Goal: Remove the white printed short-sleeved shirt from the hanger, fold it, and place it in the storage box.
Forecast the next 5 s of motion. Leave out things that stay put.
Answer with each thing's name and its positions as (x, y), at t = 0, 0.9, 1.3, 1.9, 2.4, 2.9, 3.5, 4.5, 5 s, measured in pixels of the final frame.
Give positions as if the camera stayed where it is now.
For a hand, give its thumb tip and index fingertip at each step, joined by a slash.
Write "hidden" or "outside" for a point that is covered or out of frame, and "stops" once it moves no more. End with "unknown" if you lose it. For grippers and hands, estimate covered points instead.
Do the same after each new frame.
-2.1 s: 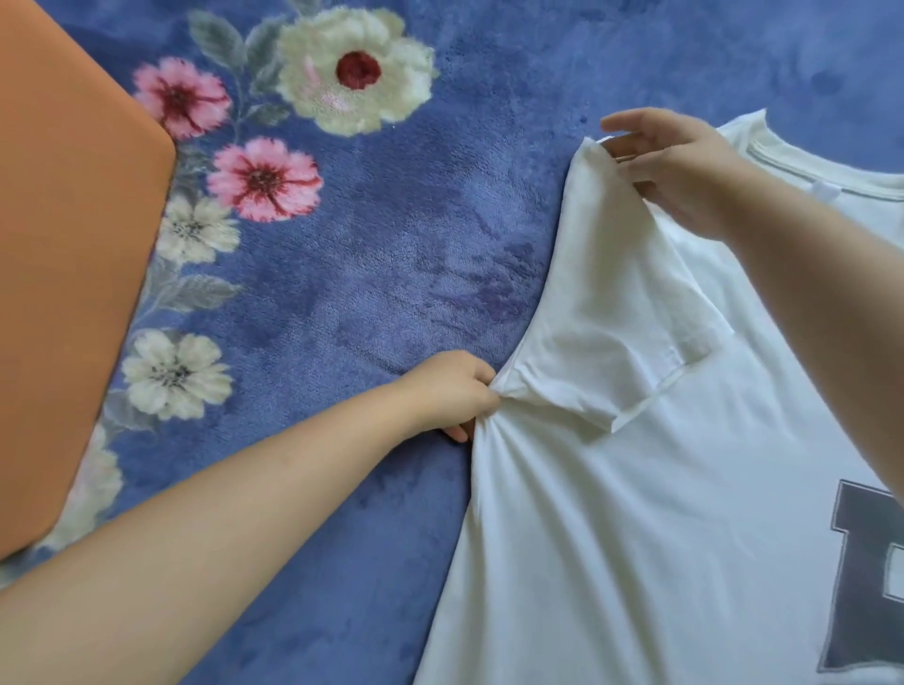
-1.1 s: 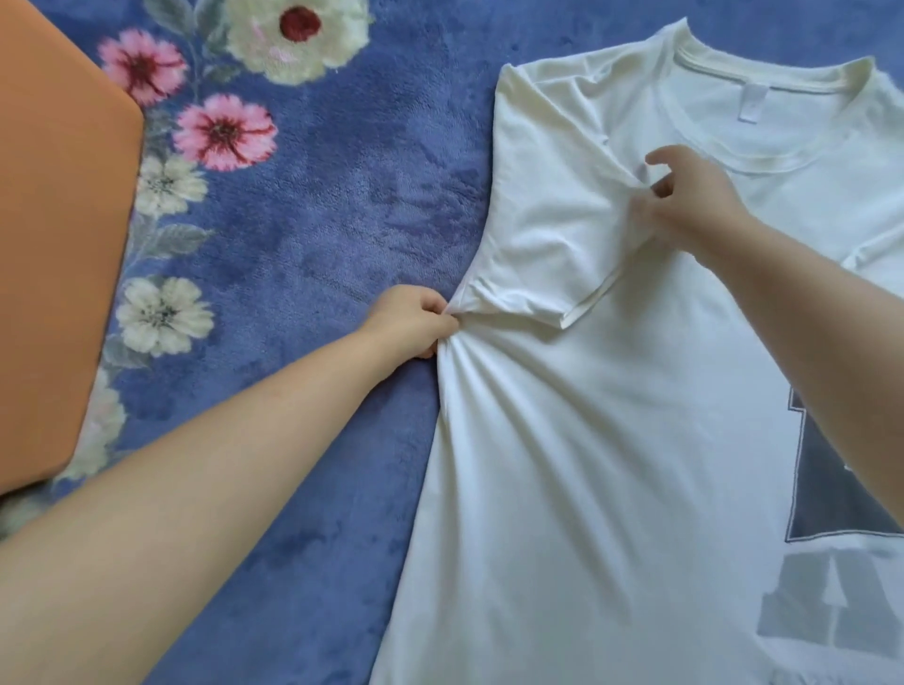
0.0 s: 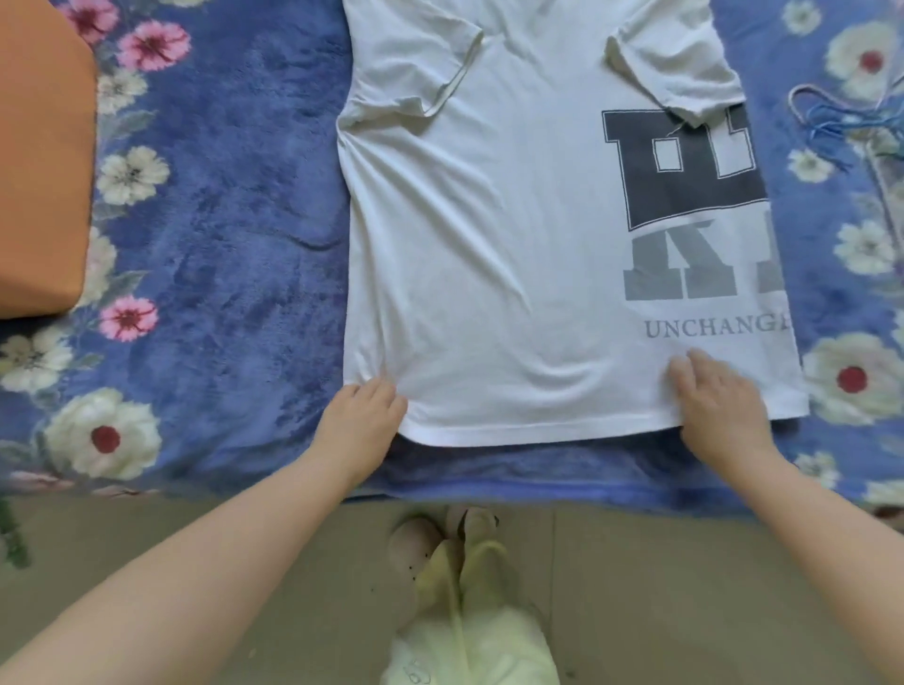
white printed T-shirt: (558, 198) (556, 298) (570, 264) (569, 169) (549, 186) (556, 184) (563, 170) (562, 176) (546, 160)
left hand: (336, 467)/(367, 438) (324, 450)/(312, 458) (299, 246)/(307, 252) (310, 18)/(319, 19) (337, 51)/(334, 21) (358, 47)/(324, 29) (331, 223)/(326, 247) (360, 262)/(361, 201) (657, 167)/(672, 153)
right hand: (714, 421)/(689, 374) (760, 489)/(779, 494) (813, 282)/(793, 293) (818, 57)/(801, 68) (739, 68)/(733, 69) (716, 89)/(743, 68) (761, 251)/(757, 264) (762, 315)/(771, 304) (731, 308)/(728, 311)

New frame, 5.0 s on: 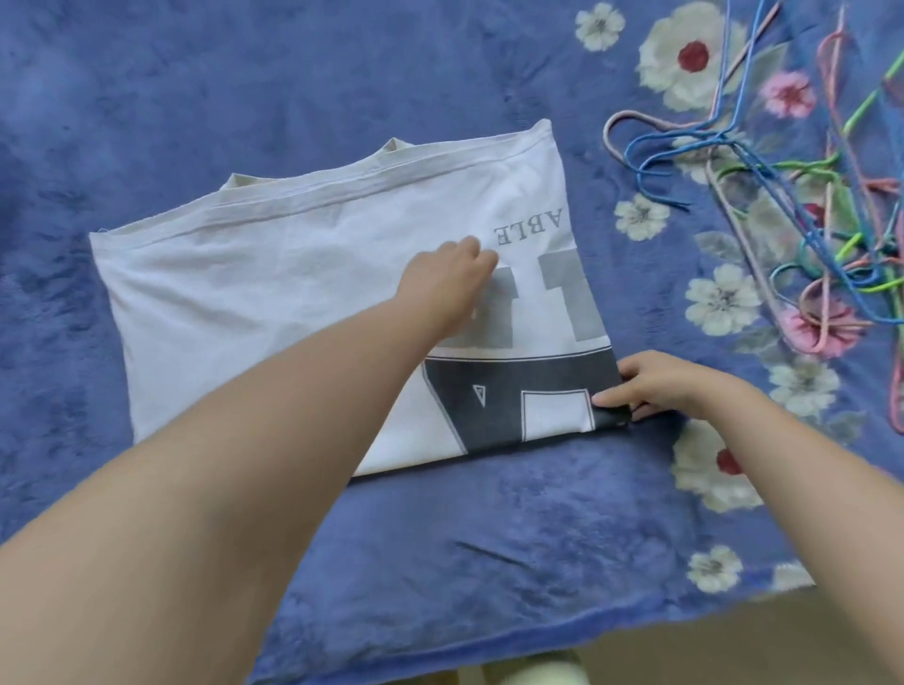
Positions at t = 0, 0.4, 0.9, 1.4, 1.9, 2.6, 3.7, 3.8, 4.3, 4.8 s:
white printed T-shirt: (353, 290) (452, 295) (417, 315) (252, 332) (215, 328) (232, 327) (226, 269) (221, 243) (239, 247) (244, 250)
left hand: (460, 281)/(479, 252) (531, 208)/(545, 193) (471, 198)/(482, 200) (205, 275)/(233, 268) (133, 279)/(155, 276) (154, 403)/(184, 405) (128, 336)/(159, 314) (129, 284)/(142, 293) (102, 259)/(138, 284) (200, 233)/(191, 192)
right hand: (591, 402)/(592, 400) (601, 402)/(625, 388) (599, 418)/(575, 424) (280, 503)/(274, 517) (152, 493)/(154, 502) (341, 421)/(320, 389) (313, 293)/(298, 271) (321, 260)/(296, 245) (339, 209)/(341, 244) (246, 242)/(266, 216)

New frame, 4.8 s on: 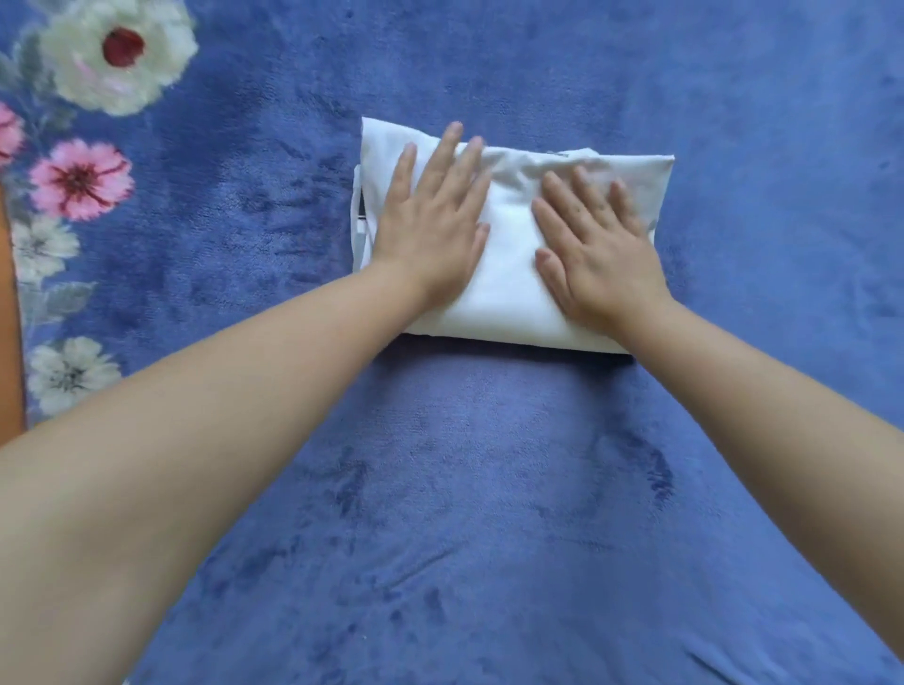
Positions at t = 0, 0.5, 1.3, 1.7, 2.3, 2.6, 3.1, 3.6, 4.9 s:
white printed T-shirt: (511, 240) (507, 247) (493, 411) (264, 346) outside outside outside outside outside
left hand: (484, 209)/(481, 152) (414, 163)/(382, 181) (405, 355)/(396, 319) (37, 284)/(66, 269) unknown
right hand: (536, 238)/(544, 206) (622, 191)/(654, 173) (626, 479)/(558, 423) (422, 291)/(379, 314) unknown

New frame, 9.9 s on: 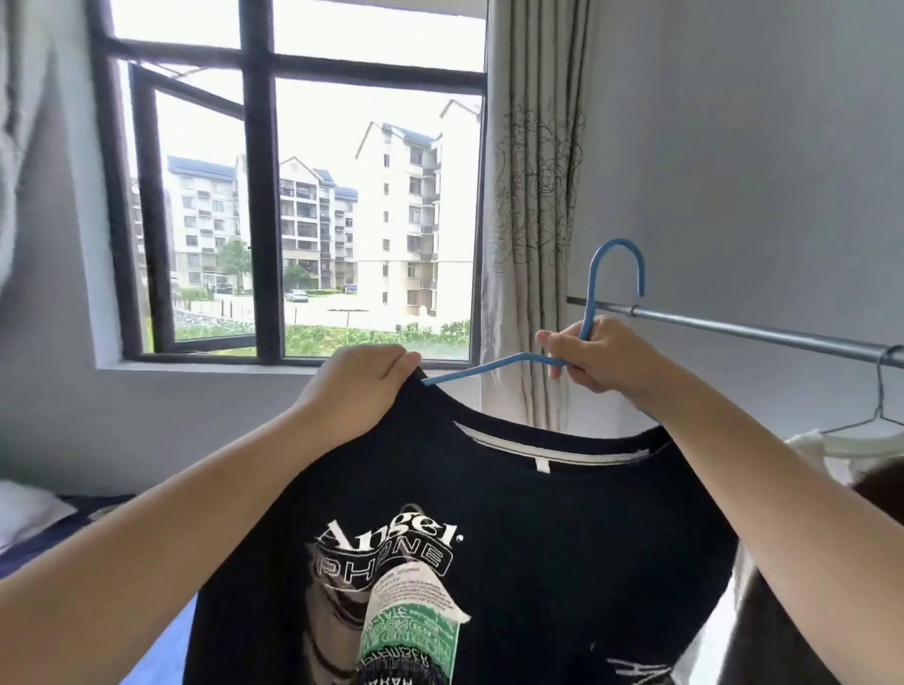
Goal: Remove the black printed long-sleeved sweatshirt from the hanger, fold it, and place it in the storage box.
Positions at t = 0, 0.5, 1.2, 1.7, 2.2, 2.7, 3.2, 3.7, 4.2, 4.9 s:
black printed sweatshirt: (473, 551) (514, 561) (383, 599) (310, 674) (296, 671) (274, 593) (369, 575) (405, 593) outside outside
blue clothes hanger: (572, 362) (596, 377) (576, 380) (575, 564) outside stops
left hand: (416, 344)/(401, 390) (368, 355)/(372, 378) (338, 329)/(346, 339) (292, 400)/(301, 413) (286, 400)/(296, 428) (233, 275)/(250, 313) (212, 312)/(228, 338) (256, 456)/(248, 437) (137, 436)/(135, 434) outside
right hand: (534, 330)/(552, 373) (591, 359)/(595, 395) (627, 354)/(602, 343) (541, 506)/(537, 517) (392, 593)/(383, 578) (382, 577)/(380, 569) (469, 419)/(484, 427) (522, 457)/(533, 457) (505, 480)/(491, 469) outside

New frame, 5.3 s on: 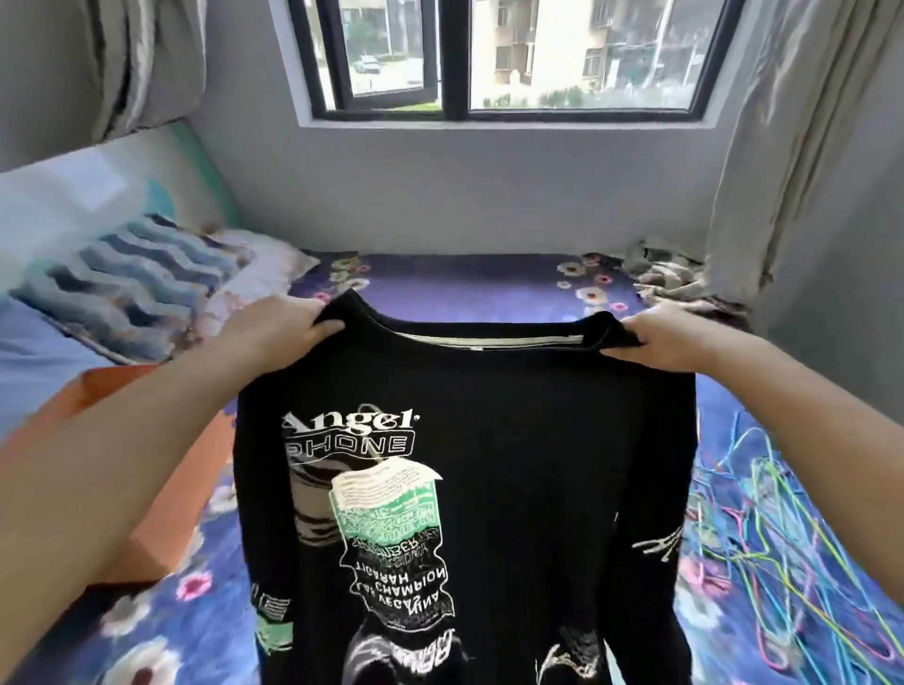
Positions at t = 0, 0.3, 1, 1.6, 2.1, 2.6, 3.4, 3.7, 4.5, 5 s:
black printed sweatshirt: (466, 508) (430, 468) (438, 450) (444, 496) (444, 496) (449, 506) (445, 507) (449, 517) (447, 511) (445, 508)
left hand: (338, 315)/(314, 317) (338, 327)/(320, 311) (382, 351)/(380, 323) (425, 513)/(423, 486) (389, 679)/(405, 603) outside/(351, 669) (310, 623)/(327, 625) outside/(329, 656) (471, 535)/(475, 519) (508, 510)/(511, 507)
right hand: (598, 346)/(607, 348) (543, 365)/(561, 348) (501, 361)/(508, 345) (510, 552)/(515, 527) (550, 645)/(513, 599) (591, 652)/(573, 639) (584, 662)/(564, 650) outside/(563, 667) unknown

